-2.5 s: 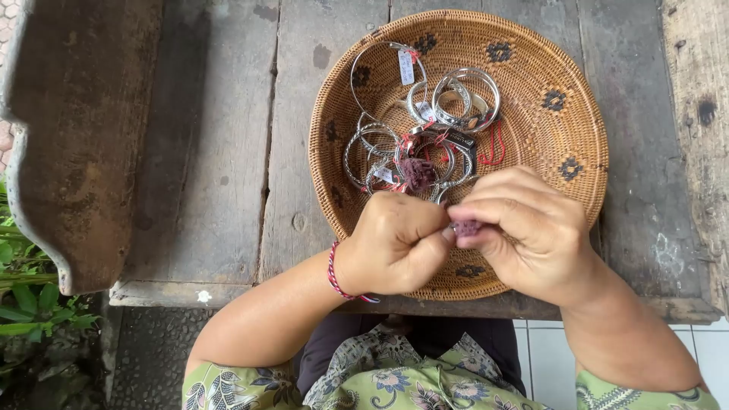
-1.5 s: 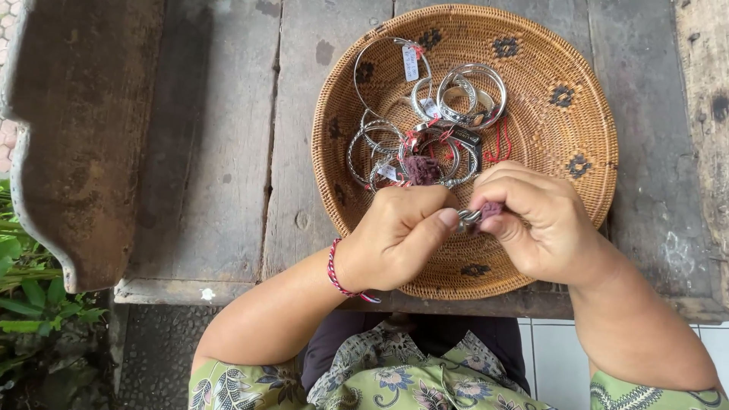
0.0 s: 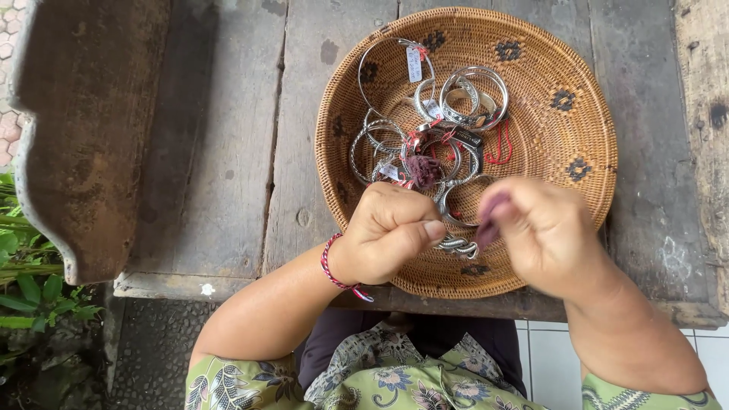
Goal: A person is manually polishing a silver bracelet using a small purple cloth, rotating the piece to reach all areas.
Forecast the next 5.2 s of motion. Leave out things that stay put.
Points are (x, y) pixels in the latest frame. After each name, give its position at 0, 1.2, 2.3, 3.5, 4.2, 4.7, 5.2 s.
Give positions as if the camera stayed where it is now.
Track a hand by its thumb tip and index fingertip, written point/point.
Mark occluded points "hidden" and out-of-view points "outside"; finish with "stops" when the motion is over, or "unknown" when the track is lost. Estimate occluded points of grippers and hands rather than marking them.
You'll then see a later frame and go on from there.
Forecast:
twisted silver bracelet: (457, 245) hidden (462, 227) (466, 231) (472, 205) (472, 215) (471, 224)
small purple polishing cloth: (490, 219) (471, 259) (476, 229) (499, 200) (502, 215) (481, 218) (507, 208)
left hand: (445, 227)/(416, 247) (464, 235)/(423, 255) (452, 215)/(417, 238) (448, 214)/(436, 245) (439, 198)/(445, 215) (460, 222)/(427, 239) (454, 222)/(418, 238)
right hand: (495, 208)/(481, 217) (473, 255)/(472, 253) (468, 234)/(460, 206) (541, 182)/(499, 187) (532, 202)/(496, 194) (475, 230)/(479, 209) (531, 210)/(495, 195)

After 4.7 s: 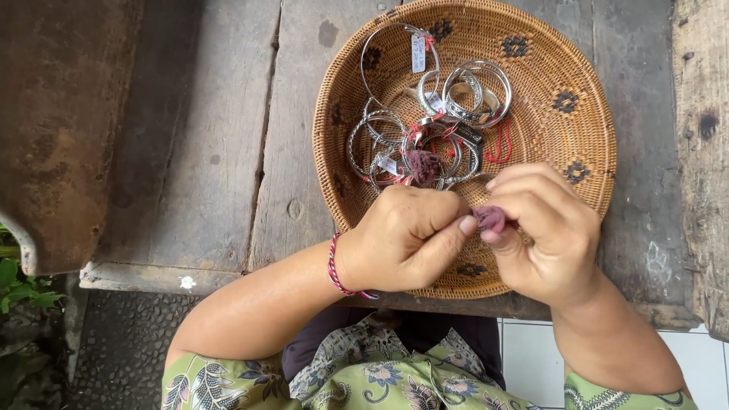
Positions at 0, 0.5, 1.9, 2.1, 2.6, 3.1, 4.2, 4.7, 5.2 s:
twisted silver bracelet: (483, 215) (482, 225) (473, 232) (477, 229) (481, 223) (469, 230) (462, 215) (459, 214) (465, 226)
small purple polishing cloth: (490, 219) (518, 209) (485, 220) (490, 208) (560, 196) (492, 230) (479, 226) (476, 227) (481, 220)
left hand: (472, 222)/(433, 238) (465, 222)/(425, 237) (470, 236)/(435, 245) (469, 233)/(429, 244) (459, 219)/(428, 239) (463, 230)/(427, 245) (465, 242)/(431, 251) (464, 236)/(427, 246) (454, 223)/(413, 240)
right hand: (486, 232)/(486, 209) (546, 213)/(504, 195) (500, 232)/(488, 228) (512, 218)/(486, 216) (586, 193)/(543, 170) (490, 238)/(473, 222) (490, 241)/(487, 237) (490, 241)/(467, 208) (497, 234)/(463, 196)

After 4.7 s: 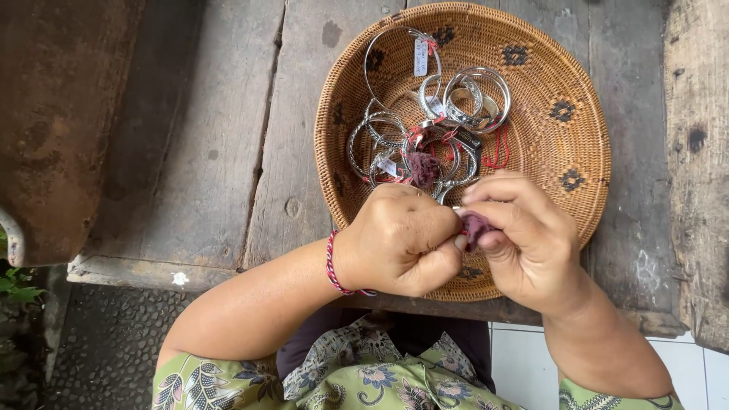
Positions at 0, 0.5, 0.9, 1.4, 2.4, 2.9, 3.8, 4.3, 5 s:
twisted silver bracelet: (459, 214) (465, 226) (461, 230) (459, 226) (469, 225) (460, 221) (472, 223) (462, 230) (463, 231)
small purple polishing cloth: (475, 228) (480, 221) (475, 226) (474, 220) (473, 219) (478, 228) (512, 199) (472, 221) (474, 217)
left hand: (464, 236)/(426, 246) (454, 224)/(413, 240) (450, 224)/(430, 238) (460, 233)/(423, 245) (460, 226)/(420, 240) (455, 222)/(411, 236) (456, 226)/(414, 239) (460, 231)/(417, 245) (463, 236)/(423, 246)
right hand: (490, 242)/(466, 209) (496, 235)/(462, 197) (499, 244)/(474, 231) (479, 248)/(466, 213) (491, 222)/(472, 216) (490, 235)/(471, 207) (529, 211)/(511, 187) (481, 241)/(482, 221) (487, 239)/(482, 226)

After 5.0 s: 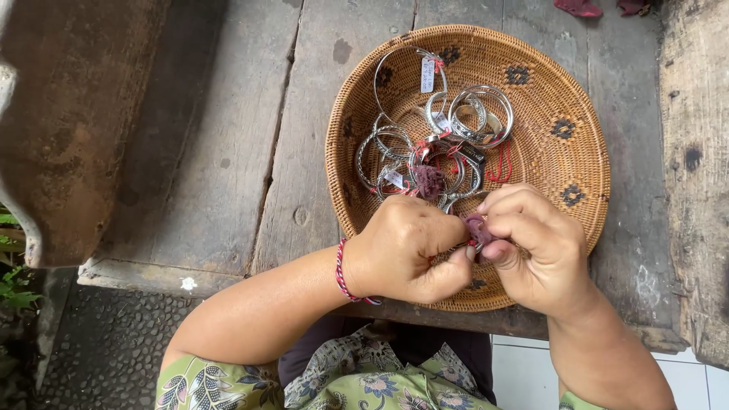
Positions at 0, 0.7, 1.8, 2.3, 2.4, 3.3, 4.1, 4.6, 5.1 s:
twisted silver bracelet: (469, 244) (473, 244) (463, 245) (480, 234) (457, 239) (476, 261) (475, 240) (475, 239) (476, 229)
small purple polishing cloth: (480, 231) (475, 226) (479, 233) (523, 223) (478, 238) (489, 261) (477, 222) (475, 220) (525, 199)
left hand: (469, 248)/(431, 257) (469, 245)/(428, 254) (467, 247)/(428, 257) (466, 243)/(430, 254) (464, 241)/(422, 253) (469, 259)/(427, 265) (468, 239)/(424, 252) (462, 233)/(432, 248) (448, 221)/(437, 240)
right hand: (493, 252)/(487, 240) (491, 253)/(478, 234) (488, 256)/(475, 233) (526, 235)/(502, 226) (479, 246)/(469, 215) (506, 277)/(491, 269) (490, 248)/(487, 232) (494, 254)/(469, 231) (552, 204)/(517, 204)

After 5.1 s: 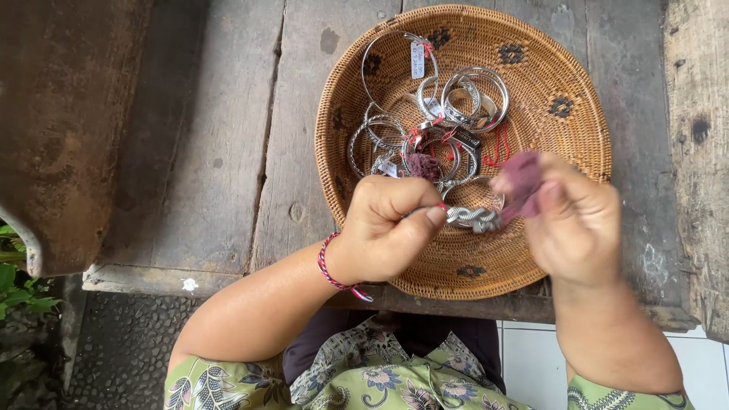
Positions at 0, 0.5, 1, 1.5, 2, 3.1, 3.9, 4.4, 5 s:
small purple polishing cloth: (519, 184) (513, 211) (512, 220) (502, 206) (487, 232) (488, 225) (509, 220) (517, 206) (508, 224)
left hand: (440, 212)/(429, 231) (428, 195)/(418, 220) (461, 230)/(418, 245) (458, 229)/(414, 244) (458, 234)/(438, 248) (464, 228)/(429, 243) (467, 236)/(429, 249) (463, 229)/(424, 245) (457, 227)/(419, 243)
right hand: (547, 188)/(511, 190) (493, 242)/(473, 238) (519, 237)/(511, 211) (530, 218)/(516, 205) (496, 221)/(473, 215) (482, 226)/(469, 212) (524, 218)/(493, 205) (532, 203)/(507, 192) (514, 210)/(488, 206)

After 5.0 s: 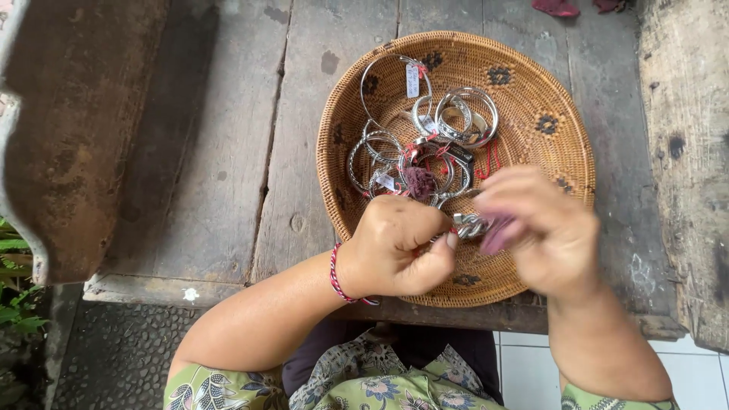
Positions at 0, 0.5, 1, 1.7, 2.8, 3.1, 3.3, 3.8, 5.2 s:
twisted silver bracelet: (467, 227) (471, 235) (463, 228) (460, 206) (458, 205) (460, 204) (462, 194) (465, 219) (463, 230)
small purple polishing cloth: (499, 232) (510, 211) (498, 218) (507, 204) (527, 195) (481, 196) (496, 195) (475, 207) (478, 233)
left hand: (451, 234)/(415, 250) (457, 241)/(418, 255) (435, 222)/(429, 240) (429, 203)/(422, 229) (426, 201)/(424, 229) (441, 207)/(440, 235) (438, 195)/(440, 224) (453, 230)/(440, 250) (459, 238)/(422, 257)
right hand: (503, 218)/(480, 215) (516, 201)/(491, 211) (508, 208)/(480, 221) (507, 202)/(503, 231) (551, 200)/(508, 199) (470, 206)/(472, 192) (500, 192)/(486, 194) (462, 215)/(460, 203) (472, 224)/(466, 219)

